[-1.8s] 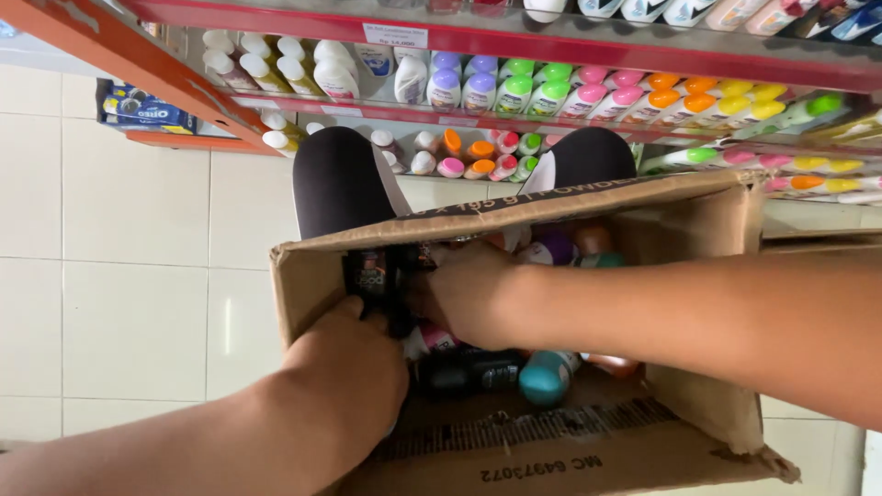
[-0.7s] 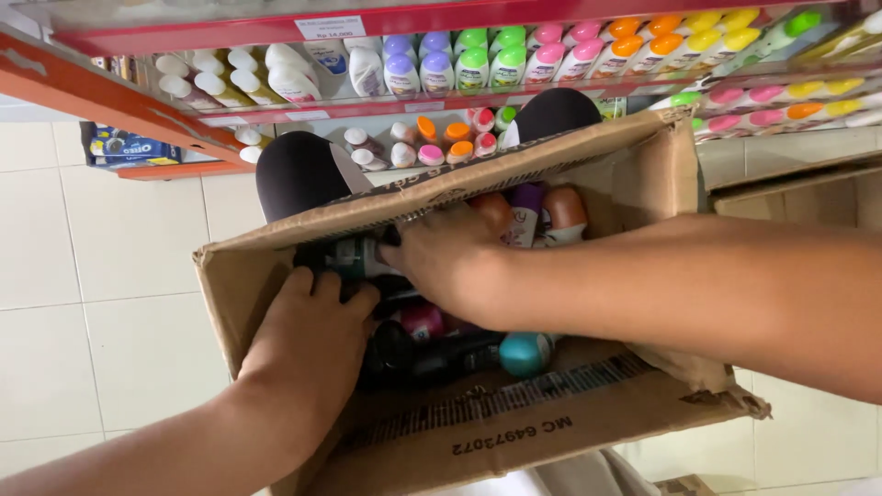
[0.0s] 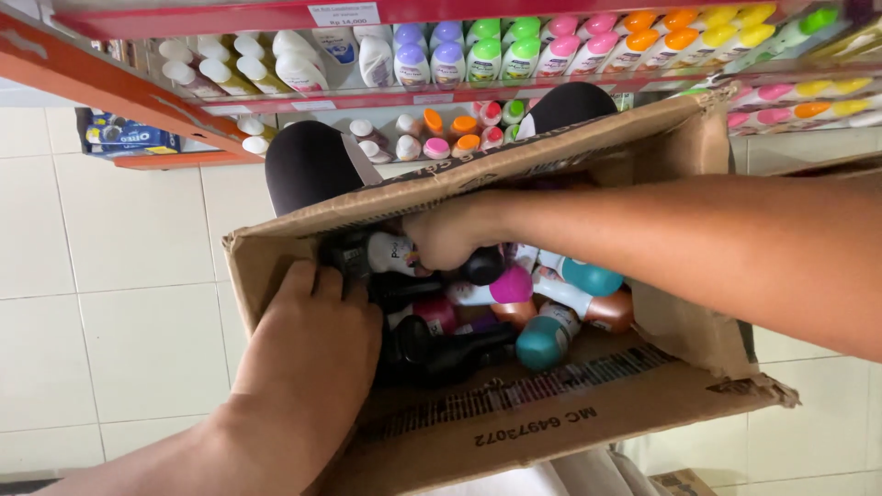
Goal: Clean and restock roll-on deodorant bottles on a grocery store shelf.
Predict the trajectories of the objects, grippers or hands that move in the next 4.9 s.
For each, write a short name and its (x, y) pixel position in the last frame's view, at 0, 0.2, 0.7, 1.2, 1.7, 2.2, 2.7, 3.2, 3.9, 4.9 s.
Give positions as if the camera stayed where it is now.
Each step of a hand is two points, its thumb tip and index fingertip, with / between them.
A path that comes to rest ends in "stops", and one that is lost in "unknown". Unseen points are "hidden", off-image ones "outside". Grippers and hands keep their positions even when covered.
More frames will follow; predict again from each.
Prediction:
white roll-on deodorant with teal cap: (383, 254) (387, 256) (404, 267) (401, 258) (442, 251) (471, 266) (476, 258) outside outside outside
left hand: (339, 358)/(341, 337) (341, 349)/(345, 329) (348, 350)/(348, 326) (426, 409)/(463, 364) (373, 328)/(383, 317) (376, 294)/(391, 278) (437, 358)/(449, 274) outside outside outside
right hand: (432, 267)/(427, 250) (430, 282)/(430, 248) (465, 287)/(456, 269) (463, 279)/(446, 265) (518, 287)/(532, 264) (521, 288)/(549, 275) (576, 250)/(519, 234) outside outside unknown

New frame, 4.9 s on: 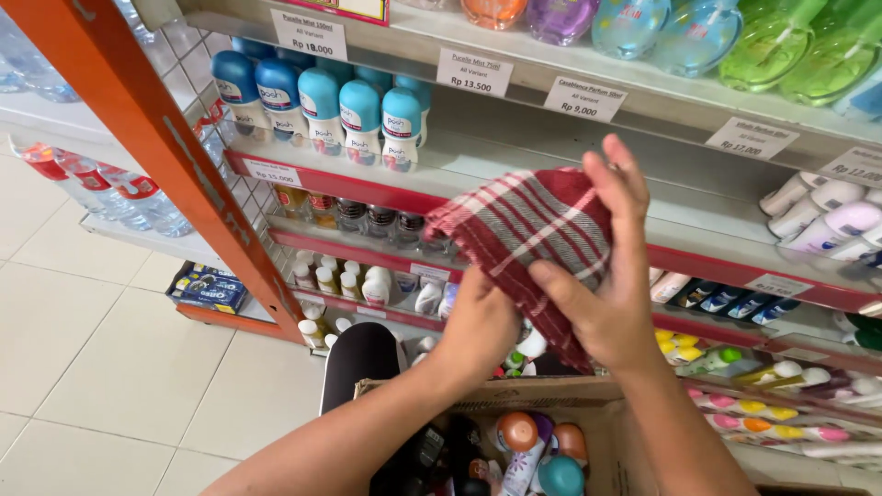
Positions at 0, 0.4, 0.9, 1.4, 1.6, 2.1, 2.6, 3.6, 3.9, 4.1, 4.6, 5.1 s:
white roll-on deodorant with teal cap: (550, 264) (583, 291) (553, 312) (558, 285) (545, 272) (513, 238) (516, 235) (526, 230) (454, 243) (469, 203) (447, 238) (517, 250)
red plaid cloth: (531, 245) (640, 226) (583, 223) (601, 233) (515, 233) (528, 203) (511, 224) (583, 209) (493, 259) (489, 268) (505, 261) (559, 229)
left hand: (519, 270)/(538, 253) (586, 303)/(583, 275) (550, 261)/(571, 256) (523, 244)/(528, 242) (497, 247)/(523, 232) (538, 253)/(520, 216) (466, 217)/(512, 202) (529, 253)/(495, 180) (492, 229)/(458, 187) (486, 242)/(510, 217) (482, 223)/(449, 196) (512, 238)/(488, 180)
right hand: (529, 276)/(548, 190) (662, 208)/(651, 188) (586, 229)/(616, 206) (680, 245)/(612, 191) (525, 300)/(579, 188) (560, 230)/(567, 190) (495, 282)/(549, 194) (594, 232)/(565, 227) (522, 283)/(537, 222) (491, 323)/(539, 221) (508, 298)/(512, 237) (548, 256)/(537, 261)

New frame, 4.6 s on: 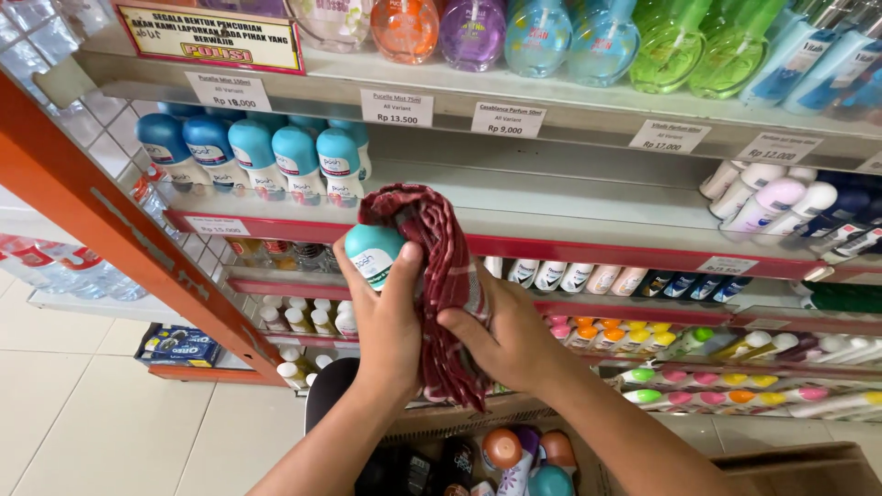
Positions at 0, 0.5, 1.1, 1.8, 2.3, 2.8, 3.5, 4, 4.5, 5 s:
white roll-on deodorant with teal cap: (382, 269) (448, 272) (438, 235) (489, 258) (498, 284) (489, 271) (413, 225) (491, 341) (427, 232) (418, 242)
red plaid cloth: (441, 282) (496, 242) (487, 275) (512, 273) (564, 258) (525, 247) (500, 258) (538, 235) (474, 282) (485, 277)
left hand: (411, 250)/(381, 226) (437, 262)/(413, 206) (445, 265)/(422, 201) (464, 265)/(483, 235) (463, 251)/(507, 232) (512, 293)/(472, 221) (369, 228)/(436, 232) (492, 281)/(503, 256) (418, 236)/(467, 234) (384, 237)/(452, 232)
right hand: (443, 321)/(446, 258) (486, 271)/(481, 275) (465, 305)/(477, 248) (497, 300)/(523, 200) (523, 287)/(511, 222) (506, 248)/(494, 258) (471, 291)/(472, 258) (527, 227)/(517, 213) (441, 332)/(479, 191) (461, 293)/(468, 232)

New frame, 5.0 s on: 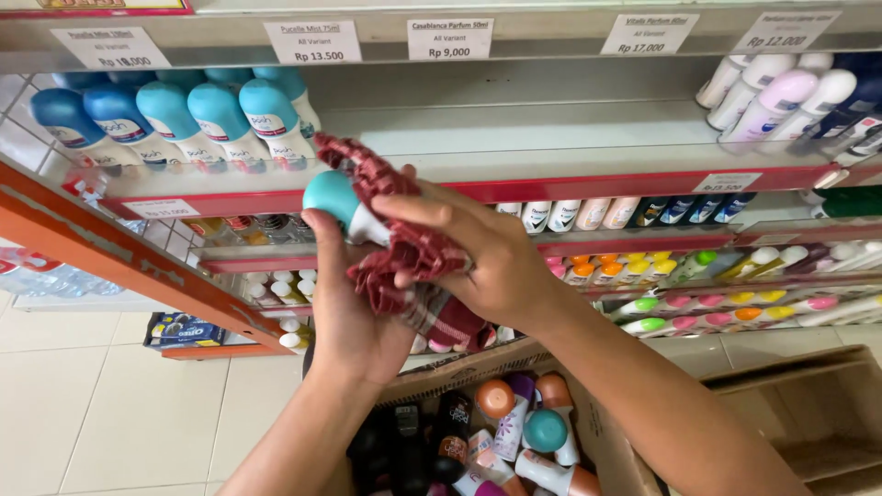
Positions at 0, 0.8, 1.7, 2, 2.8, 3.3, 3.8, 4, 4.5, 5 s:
white roll-on deodorant with teal cap: (350, 209) hidden (387, 192) (362, 180) (421, 187) (358, 172) (354, 115) (351, 103) stops
red plaid cloth: (411, 248) (463, 237) (429, 283) (422, 256) (541, 155) (550, 161) stops
left hand: (306, 209)/(391, 192) (440, 253)/(447, 195) (362, 204)/(349, 157) (318, 195)/(364, 176) (374, 207)/(378, 191) (313, 181)/(313, 154) (322, 192)/(316, 156) (323, 200)/(313, 155) (325, 211)/(321, 158) (328, 211)/(320, 156)
right hand: (396, 267)/(386, 195) (439, 237)/(467, 180) (405, 265)/(411, 153) (414, 264)/(362, 205) (501, 139)/(532, 83) (334, 215)/(309, 148) (337, 140)/(344, 87) (344, 127)/(351, 64) (346, 119)/(353, 64) (343, 118)/(353, 77)

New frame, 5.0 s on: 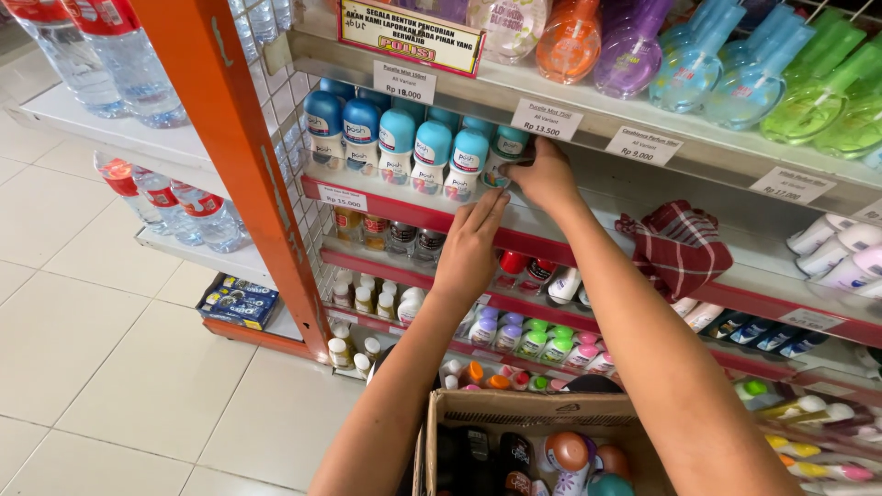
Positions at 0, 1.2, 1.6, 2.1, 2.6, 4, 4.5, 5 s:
white roll-on deodorant with teal cap: (507, 157) hidden hidden hidden (488, 159) stops
white roll-on deodorant with teal cap: (611, 488) (611, 488) (580, 492) outside (652, 421) (570, 314) (589, 302) (612, 288)
red plaid cloth: (677, 248) (677, 248) (677, 248) (677, 248) (677, 248) (575, 204) (573, 239) (597, 198)
left hand: (485, 238)/(504, 194) (529, 345)/(566, 344) outside outside (643, 454)/(642, 396) (560, 263)/(579, 234) (539, 253)/(551, 218) (589, 274)/(598, 217)
right hand: (502, 170)/(519, 143) (609, 328)/(609, 316) outside/(585, 456) outside (647, 435)/(660, 389) (572, 259)/(586, 218) (704, 295)/(630, 246) (689, 246)/(658, 221)

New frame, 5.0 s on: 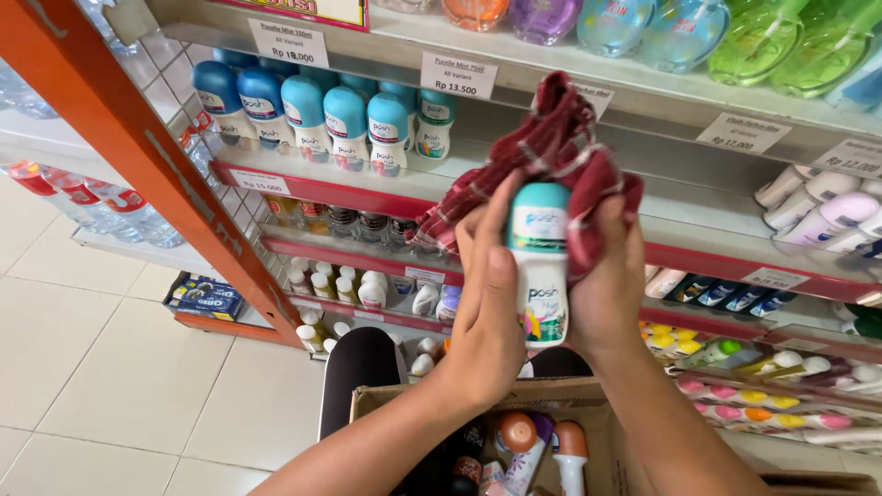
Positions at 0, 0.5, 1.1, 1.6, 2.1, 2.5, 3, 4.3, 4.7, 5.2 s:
white roll-on deodorant with teal cap: (540, 262) (463, 213) (468, 199) (536, 222) (524, 212) (496, 216) (520, 203) hidden (534, 249) (571, 260)
red plaid cloth: (544, 158) (485, 232) (512, 234) (545, 309) (541, 310) (520, 274) (567, 241) (532, 237) (606, 201) (604, 195)
left hand: (511, 249)/(526, 182) (419, 275)/(441, 184) (426, 210)/(437, 155) (549, 268)/(539, 192) (521, 238)/(500, 188) (534, 241)/(490, 207) (522, 238)/(504, 168) (548, 281)/(525, 208) (540, 257)/(528, 220) (545, 257)/(545, 208)
right hand: (631, 205)/(603, 179) (476, 298)/(506, 177) (487, 307)/(481, 216) (574, 256)/(551, 188) (528, 268)/(550, 191) (485, 290)/(498, 209) (547, 238)/(558, 192) (493, 291)/(520, 194) (605, 203)/(621, 179) (733, 236)/(637, 139)

